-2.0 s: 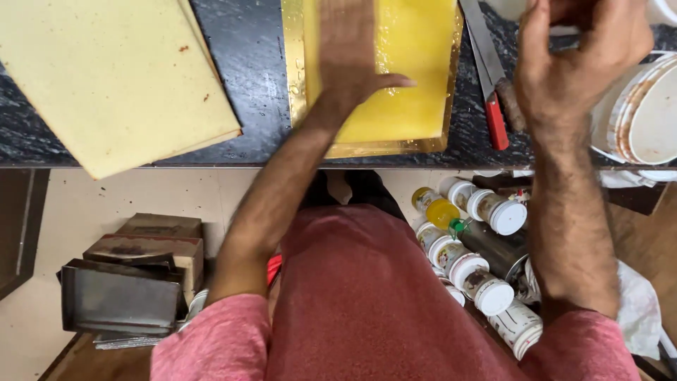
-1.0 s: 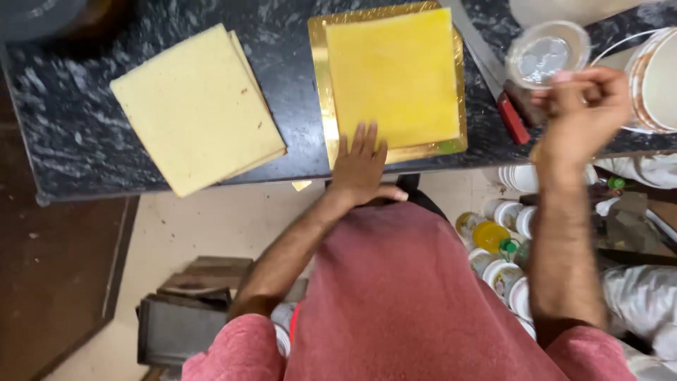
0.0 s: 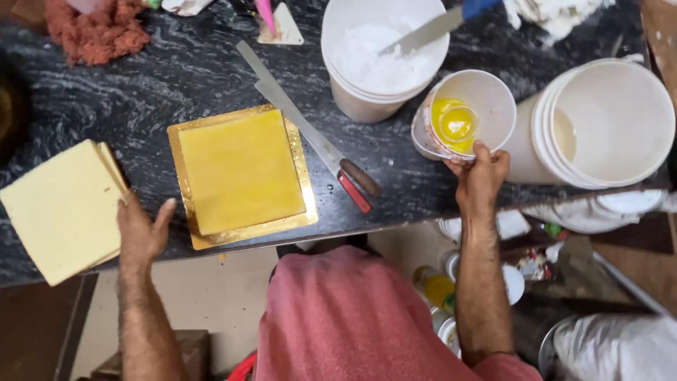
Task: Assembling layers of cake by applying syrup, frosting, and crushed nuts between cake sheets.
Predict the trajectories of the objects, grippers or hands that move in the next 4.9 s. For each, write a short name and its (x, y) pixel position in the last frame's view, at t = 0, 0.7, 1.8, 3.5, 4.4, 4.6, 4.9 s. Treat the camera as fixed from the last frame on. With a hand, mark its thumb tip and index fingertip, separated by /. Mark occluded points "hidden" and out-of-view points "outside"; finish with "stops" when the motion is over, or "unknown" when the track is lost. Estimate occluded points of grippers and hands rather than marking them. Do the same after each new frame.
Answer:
translucent tub of yellow syrup: (465, 114) (487, 114) stops
white bucket of frosting: (383, 53) (395, 46) (398, 122) (362, 119) stops
blue-handled icing spatula: (439, 26) (449, 58) (399, 202) (330, 185) (273, 160) (231, 167) (289, 163)
left hand: (174, 203)/(129, 191) (346, 10)/(339, 5) (372, 92)/(358, 73) (167, 133)/(149, 124) (104, 200)/(62, 181) stops
right hand: (477, 141)/(481, 144) (483, 59)/(459, 28) (401, 269)/(395, 228) (309, 257)/(314, 230) (249, 213)/(244, 192) (208, 223)/(208, 201) (261, 225)/(260, 206)

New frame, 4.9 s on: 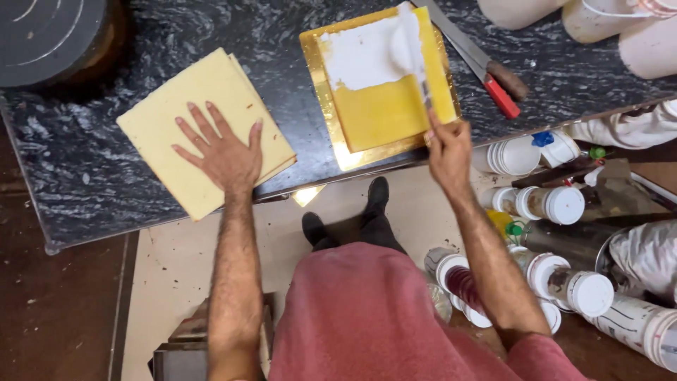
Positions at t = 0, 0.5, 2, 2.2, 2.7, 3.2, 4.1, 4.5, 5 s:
blue-handled icing spatula: (421, 76) (365, 89) (442, 123) (401, 180) (377, 163) (447, 63) (449, 73) (351, 119) (349, 144)
left hand: (259, 122)/(206, 103) (257, 122)/(204, 104) (248, 199)/(214, 151) (253, 202)/(214, 149) (239, 128)/(186, 107) (235, 127)/(182, 104) (235, 128)/(184, 105) stops
right hand: (426, 134)/(425, 113) (384, 135)/(380, 110) (448, 167)/(453, 144) (424, 219)/(421, 196) (408, 202)/(399, 178) (453, 108)/(454, 82) (449, 115)/(450, 91) (389, 157)/(380, 134) (386, 183)/(377, 161)

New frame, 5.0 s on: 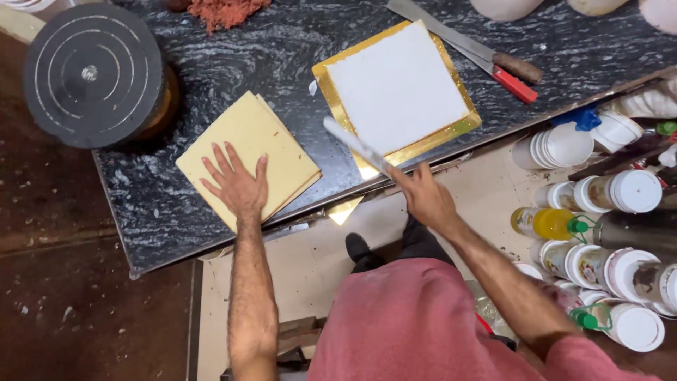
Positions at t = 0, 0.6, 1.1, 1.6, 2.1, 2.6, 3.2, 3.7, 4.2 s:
blue-handled icing spatula: (370, 156) (404, 147) (380, 188) (508, 159) (381, 112) outside outside outside hidden
wooden-handled long knife: (465, 42) (465, 42) (465, 42) (465, 42) (465, 42) (465, 42) (465, 42) (500, 9) (461, 16)
left hand: (266, 158)/(226, 144) (265, 155)/(226, 142) (295, 134)/(259, 110) (329, 136)/(311, 84) (346, 137)/(375, 123) (434, 87)/(473, 66) (368, 163)/(364, 156) (357, 161)/(351, 161) (359, 182)/(343, 180)
right hand: (407, 185)/(395, 165) (442, 173)/(429, 153) (423, 214)/(410, 197) (509, 211)/(508, 191) (440, 161)/(429, 138) (555, 29)/outside outside (526, 80)/(510, 67) (471, 78)/(482, 71)

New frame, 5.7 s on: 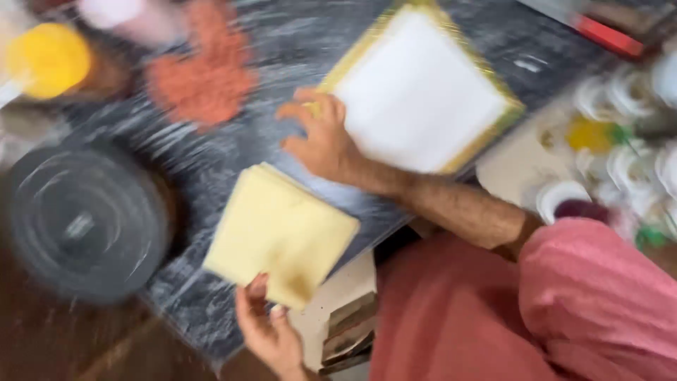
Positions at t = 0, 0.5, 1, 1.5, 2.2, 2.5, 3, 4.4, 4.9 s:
white tub of crushed nuts: outside outside (671, 234) (550, 272) (471, 223) (444, 241) (443, 241) (252, 314) (257, 322)
round white tub lid: outside outside outside (597, 293) (573, 208) outside (643, 73) stops
left hand: (281, 295)/(247, 275) (494, 239)/(495, 209) (558, 258)/(550, 235) (594, 264)/(565, 236) (468, 336)/(427, 292) (449, 373)/(399, 336) (441, 369)/(390, 327) outside outside
right hand: (296, 146)/(296, 140) (579, 207)/(577, 203) (639, 224)/(638, 218) outside/(675, 275) (653, 321)/outside (653, 140)/(656, 131) (443, 297)/(426, 284) (402, 128)/(406, 127) (329, 120)/(329, 127)

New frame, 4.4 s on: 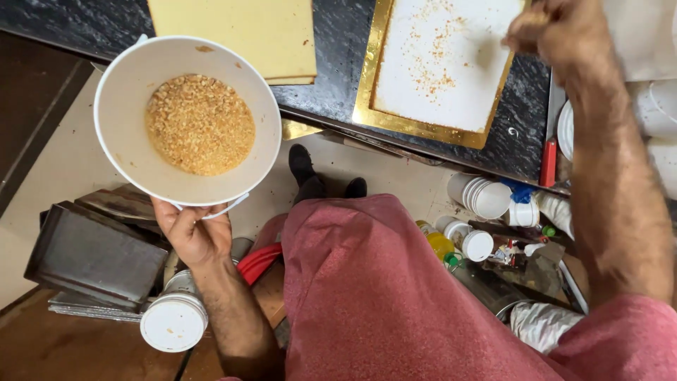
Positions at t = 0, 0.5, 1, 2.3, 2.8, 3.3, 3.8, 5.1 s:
white tub of crushed nuts: (188, 125) (181, 138) (171, 147) (183, 161) (170, 184) (173, 174) (175, 176) (209, 168)
left hand: (203, 204)/(168, 165) (196, 214)/(168, 184) (192, 217)/(164, 182) (210, 240)/(183, 201) (196, 261)/(168, 233) (204, 256)/(186, 242) (205, 256)/(177, 215) (225, 240)/(200, 199)
right hand: (508, 34)/(507, 36) outside (502, 7)/(500, 7) (495, 106)/(493, 104) (421, 74)/(413, 78) (518, 77)/(518, 76) unknown

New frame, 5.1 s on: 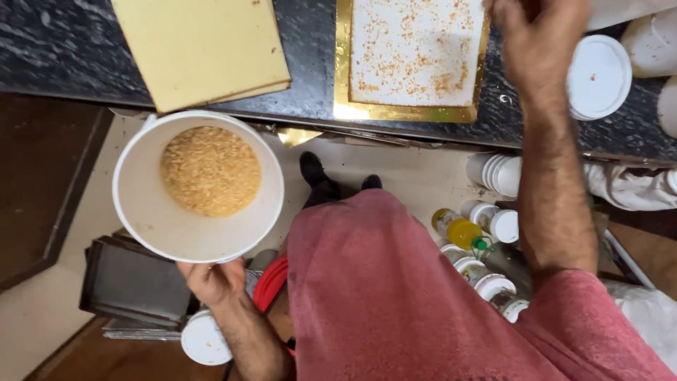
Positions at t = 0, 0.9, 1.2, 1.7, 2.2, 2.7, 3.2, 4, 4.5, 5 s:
white tub of crushed nuts: (199, 187) (435, 182) (481, 179) (589, 184) (622, 218) (530, 233) (538, 247) (554, 271) stops
round white tub lid: (596, 77) (603, 80) (553, 179) (616, 189) (642, 225) (536, 234) (546, 248) (562, 272) stops
stained white lidded tub: hidden hidden hidden (523, 316) (523, 316) (523, 316) (528, 322) (510, 306) (510, 306) hidden
white lidded tub: hidden hidden hidden hidden (506, 287) (506, 287) (506, 287) (503, 325) (501, 352) (503, 304)
left hand: (214, 250)/(186, 216) (380, 230)/(364, 163) (437, 220)/(431, 162) (574, 172)/(579, 137) (640, 188)/(625, 172) (498, 217)/(486, 211) (508, 235)/(499, 230) (508, 266)/(502, 261) (521, 297)/(512, 289) (539, 308)/(549, 301)
right hand: (492, 14)/(483, 11) (566, 103)/(576, 94) (546, 230)/(552, 222) (624, 204)/(659, 192) (661, 254)/(652, 250) (533, 250)/(527, 258) (528, 316)/(534, 333) (457, 331)/(448, 333) (505, 351)/(506, 358) (500, 345)/(501, 347)

